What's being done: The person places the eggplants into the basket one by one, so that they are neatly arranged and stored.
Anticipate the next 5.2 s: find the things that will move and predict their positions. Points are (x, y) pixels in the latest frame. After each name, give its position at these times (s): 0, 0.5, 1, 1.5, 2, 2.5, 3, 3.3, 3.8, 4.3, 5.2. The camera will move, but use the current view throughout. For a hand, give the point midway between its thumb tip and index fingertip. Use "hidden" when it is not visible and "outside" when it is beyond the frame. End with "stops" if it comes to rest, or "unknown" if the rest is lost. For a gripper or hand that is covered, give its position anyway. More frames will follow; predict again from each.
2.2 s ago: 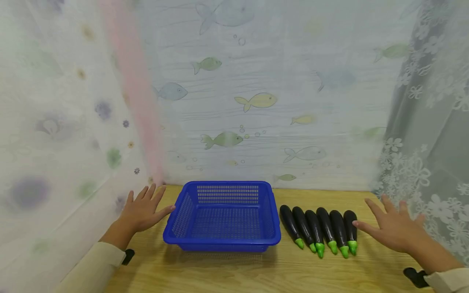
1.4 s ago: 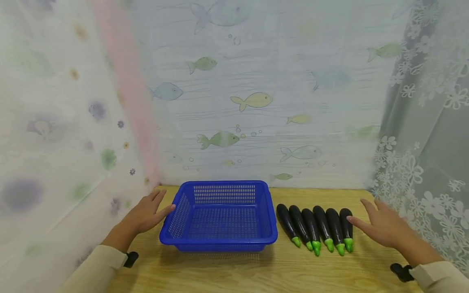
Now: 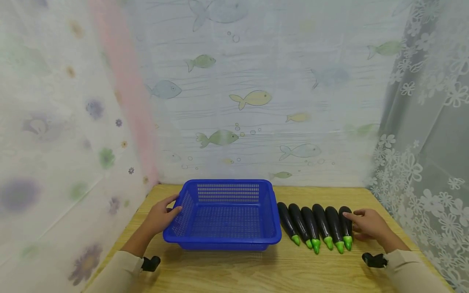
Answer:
blue plastic basket: (224, 216) (227, 216) (229, 217) (230, 217) (231, 218) (233, 218) stops
dark eggplant with green stem: (346, 226) (346, 226) (347, 226) (347, 217) (333, 208) (313, 198) (288, 196) (274, 197) (255, 200) (240, 205) (224, 217)
left hand: (179, 201) (182, 201) (183, 201) (184, 202) (185, 202) stops
right hand: (347, 212) (346, 213) (346, 212) (346, 203) (332, 195) (312, 186) (288, 183) (273, 184) (255, 187) (240, 192) (223, 206)

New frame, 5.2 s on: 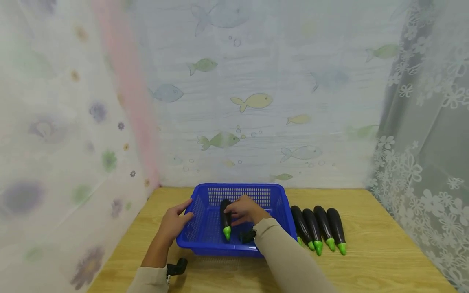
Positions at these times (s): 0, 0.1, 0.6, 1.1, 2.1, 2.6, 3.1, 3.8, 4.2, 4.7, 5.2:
dark eggplant with green stem: (226, 219) (224, 219) (217, 221) (212, 222) stops
right hand: (225, 208) (223, 209) (218, 211) (214, 214) (214, 217) (215, 214) (218, 208) (226, 199) (238, 195) (261, 190) (279, 193)

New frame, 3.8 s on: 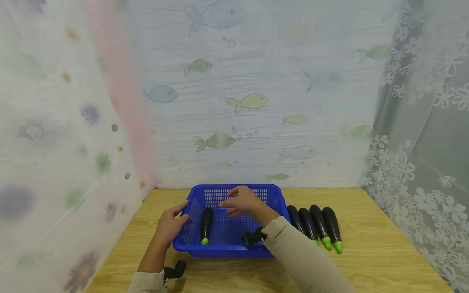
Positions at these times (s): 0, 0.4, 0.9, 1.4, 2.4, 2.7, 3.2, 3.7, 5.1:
right hand: (222, 200) (235, 196) (257, 190) (275, 193) (310, 202) (320, 205) (330, 208) (334, 215) (331, 211)

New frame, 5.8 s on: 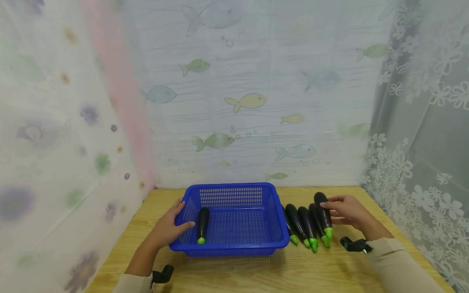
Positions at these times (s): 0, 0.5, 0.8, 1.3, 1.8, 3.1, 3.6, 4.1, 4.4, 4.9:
dark eggplant with green stem: (324, 214) (314, 206) (304, 201) (290, 198) (269, 200) (234, 210) (228, 216) (225, 220) (221, 222) (215, 224)
right hand: (322, 201) (312, 193) (302, 189) (287, 186) (267, 188) (233, 200) (227, 205) (225, 210) (221, 213) (216, 215)

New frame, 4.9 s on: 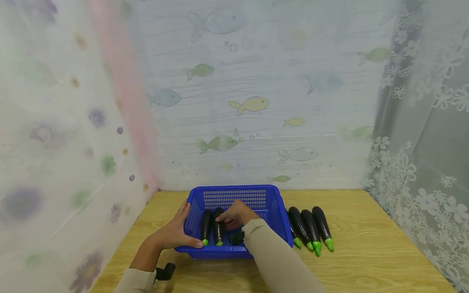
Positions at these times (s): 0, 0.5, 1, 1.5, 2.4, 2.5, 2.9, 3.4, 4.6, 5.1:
right hand: (220, 217) (217, 218) (218, 220) (218, 219) (221, 211) (222, 210) (230, 204) (242, 202) (282, 194) (305, 196)

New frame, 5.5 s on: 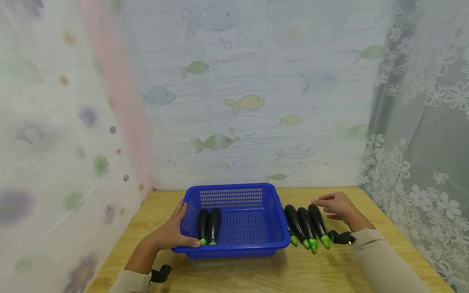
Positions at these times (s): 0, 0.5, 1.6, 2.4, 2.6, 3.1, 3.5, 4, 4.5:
dark eggplant with green stem: (318, 225) (318, 225) (320, 225) (321, 220) (321, 219) (319, 213) (314, 207) (304, 203) (294, 200)
right hand: (314, 199) (321, 207) (317, 214) (318, 209) (319, 208) (315, 204) (309, 199) (301, 192) (290, 190)

